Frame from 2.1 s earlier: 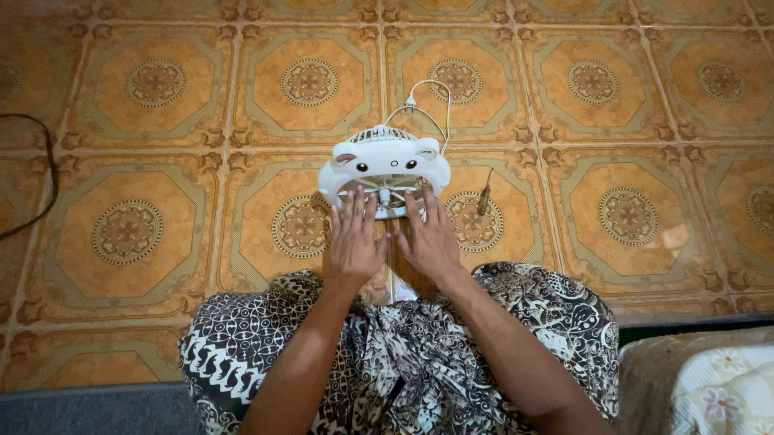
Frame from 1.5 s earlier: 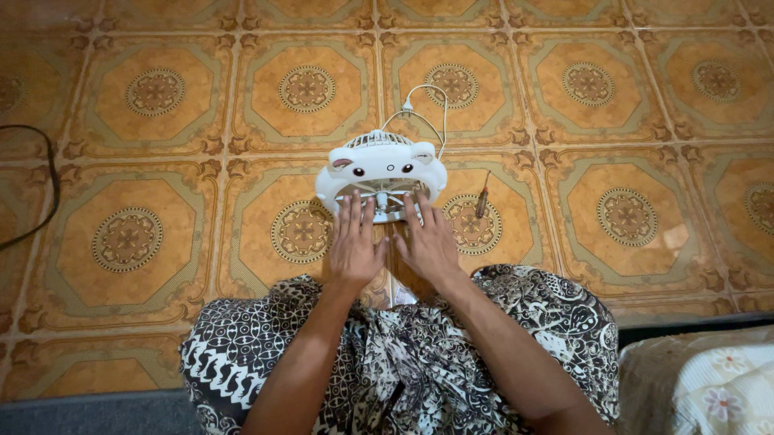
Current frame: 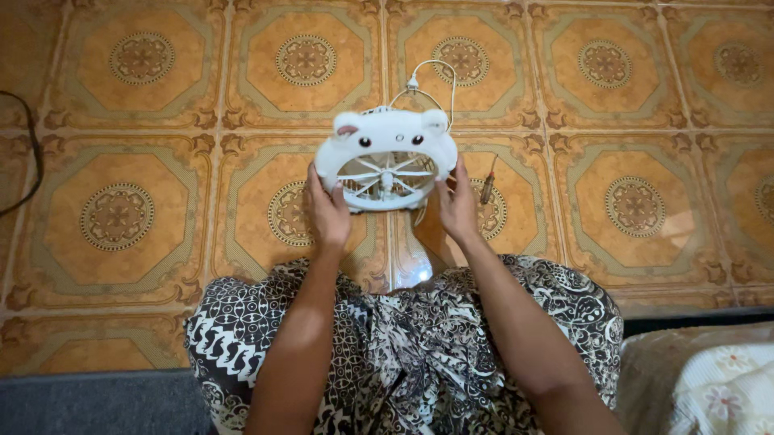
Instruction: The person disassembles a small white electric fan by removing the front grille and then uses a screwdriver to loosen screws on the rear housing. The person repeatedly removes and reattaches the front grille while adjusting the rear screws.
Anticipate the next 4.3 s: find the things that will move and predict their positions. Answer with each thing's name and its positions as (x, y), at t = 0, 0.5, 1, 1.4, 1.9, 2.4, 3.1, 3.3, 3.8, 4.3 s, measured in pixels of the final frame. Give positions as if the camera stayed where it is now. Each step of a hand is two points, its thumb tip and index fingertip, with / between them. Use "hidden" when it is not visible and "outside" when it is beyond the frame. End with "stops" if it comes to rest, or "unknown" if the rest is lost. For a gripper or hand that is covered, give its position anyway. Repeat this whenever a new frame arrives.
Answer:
small white bear-shaped electric fan: (386, 160) (385, 174) (385, 172) (366, 166) (366, 166) (366, 166) (367, 171) (365, 164) (403, 153) (380, 162)
small screwdriver with red collar: (487, 185) (487, 185) (487, 185) (487, 185) (491, 166) (490, 162) (443, 176) (436, 190) hidden hidden
left hand: (338, 184)/(309, 162) (340, 184)/(317, 166) (367, 187)/(335, 163) (460, 186)/(453, 156) (469, 185)/(468, 159) (475, 188)/(476, 174) (421, 193)/(412, 178) (419, 195)/(400, 167) (408, 190)/(386, 153) (373, 188)/(359, 159)
right hand: (437, 178)/(455, 148) (438, 178)/(455, 157) (444, 179)/(455, 164) (464, 174)/(483, 166) (472, 183)/(485, 173) (470, 177)/(471, 176) (432, 187)/(431, 174) (434, 190)/(430, 187) (441, 176)/(427, 194) (431, 177)/(430, 171)

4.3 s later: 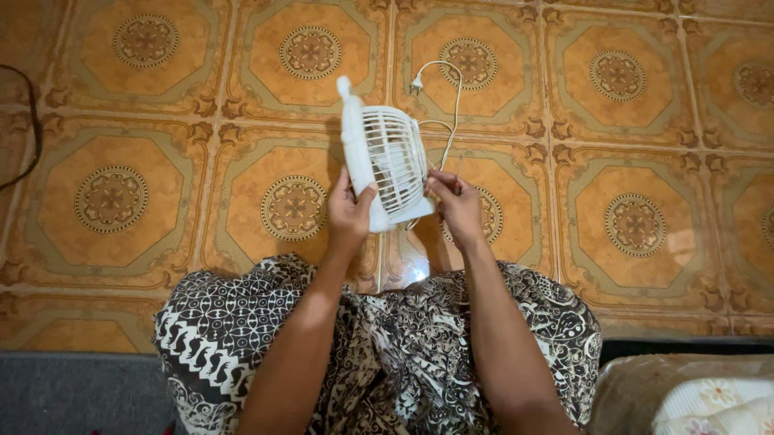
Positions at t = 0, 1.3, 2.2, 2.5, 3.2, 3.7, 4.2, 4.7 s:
small white bear-shaped electric fan: (383, 161) (378, 163) (395, 166) (400, 164) (400, 168) (379, 155) (365, 152) (367, 153)
left hand: (375, 186)/(363, 157) (369, 208)/(366, 206) (330, 170)/(334, 176) (355, 187)/(357, 188) (362, 183)/(361, 179) (347, 179)/(339, 174) (329, 181)/(325, 169) (326, 179)/(329, 165)
right hand: (433, 179)/(432, 173) (427, 180)/(437, 162) (419, 184)/(435, 161) (444, 181)/(454, 156) (424, 182)/(441, 160) (418, 199)/(412, 184) (384, 223)/(383, 212) (383, 214)/(379, 204)

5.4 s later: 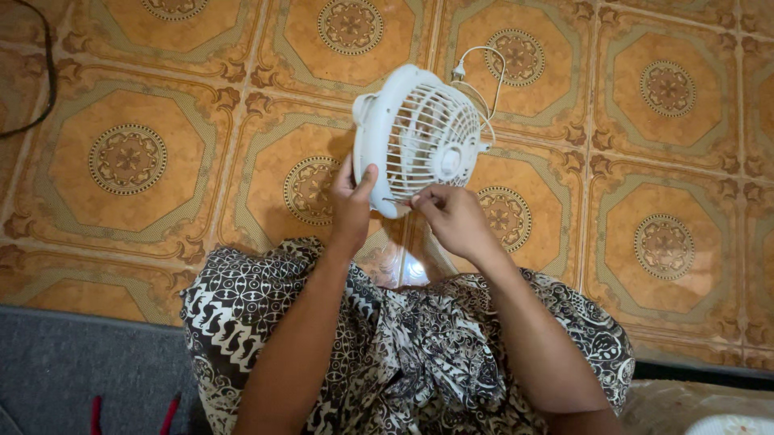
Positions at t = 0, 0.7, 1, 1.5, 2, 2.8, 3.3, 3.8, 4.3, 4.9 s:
right hand: (415, 198)/(413, 199) (411, 209)/(407, 201) (405, 208)/(404, 201) (418, 216)/(424, 198) (419, 193)/(424, 199) (418, 191)/(432, 204) (416, 208)/(426, 192) (419, 210)/(420, 194) (416, 208)/(421, 194) (411, 215)/(416, 208)

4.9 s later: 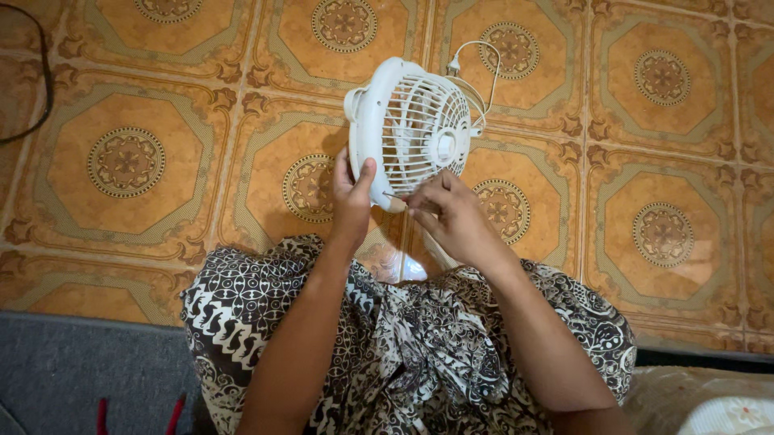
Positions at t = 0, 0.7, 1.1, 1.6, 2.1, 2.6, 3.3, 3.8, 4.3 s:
right hand: (409, 213)/(413, 206) (414, 212)/(428, 200) (418, 198)/(436, 203) (427, 194)/(436, 201) (414, 197)/(436, 193) (416, 207)/(437, 194) (421, 194)/(433, 203) (412, 199)/(428, 190) (418, 206)/(421, 194)

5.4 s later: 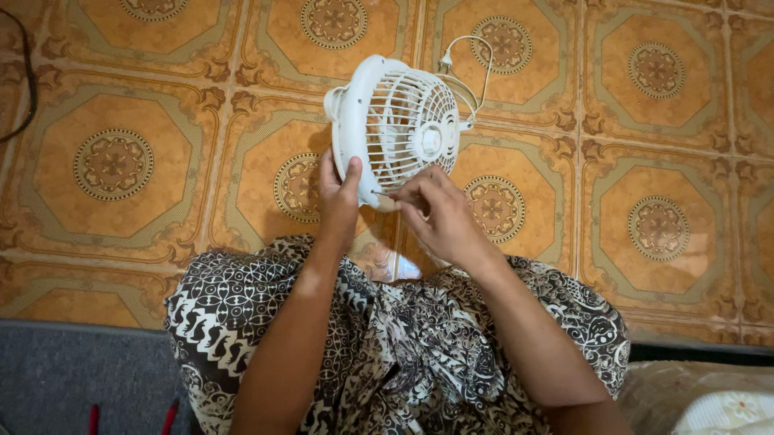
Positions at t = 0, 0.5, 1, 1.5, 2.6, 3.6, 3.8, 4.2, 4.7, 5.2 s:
right hand: (401, 204)/(403, 201) (402, 205)/(413, 197) (403, 205)/(423, 197) (403, 198)/(421, 206) (398, 201)/(415, 199) (399, 201)/(405, 191) (401, 208)/(398, 195) (397, 201)/(402, 192) (393, 202)/(404, 201) (403, 195)/(418, 188)

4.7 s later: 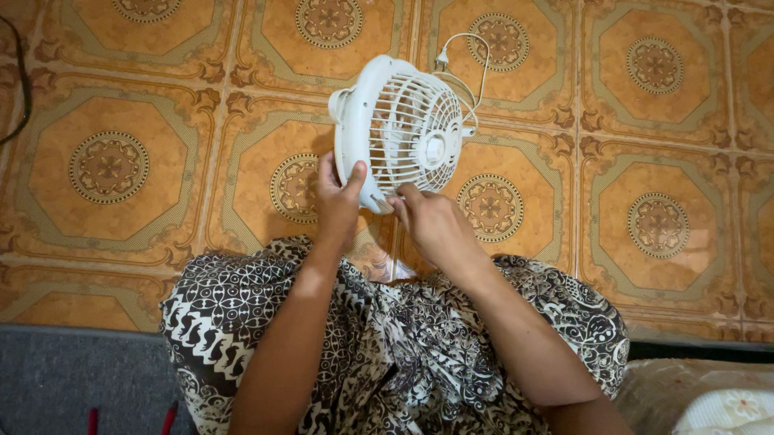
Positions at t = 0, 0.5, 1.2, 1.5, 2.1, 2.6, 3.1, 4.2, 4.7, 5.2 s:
small white bear-shaped electric fan: (397, 130) (393, 132) (393, 137) (397, 141) (408, 144) stops
small screwdriver with red collar: (395, 201) (412, 190) (413, 190) (413, 190) (403, 186) (416, 182) (412, 185) stops
left hand: (362, 163)/(348, 149) (359, 164)/(339, 145) (365, 168)/(349, 155) (367, 173)/(354, 159) (379, 183)/(366, 173) (384, 188)/(370, 172) (385, 186)/(370, 169) (383, 183)/(363, 151) stops
right hand: (391, 201)/(402, 200) (400, 194)/(416, 187) (403, 195)/(407, 152) (416, 198)/(410, 154) (404, 190)/(403, 178) (422, 190)/(423, 179) (419, 186)/(418, 191) (410, 193)/(412, 185) (415, 185)/(406, 194) (409, 188)/(405, 178)

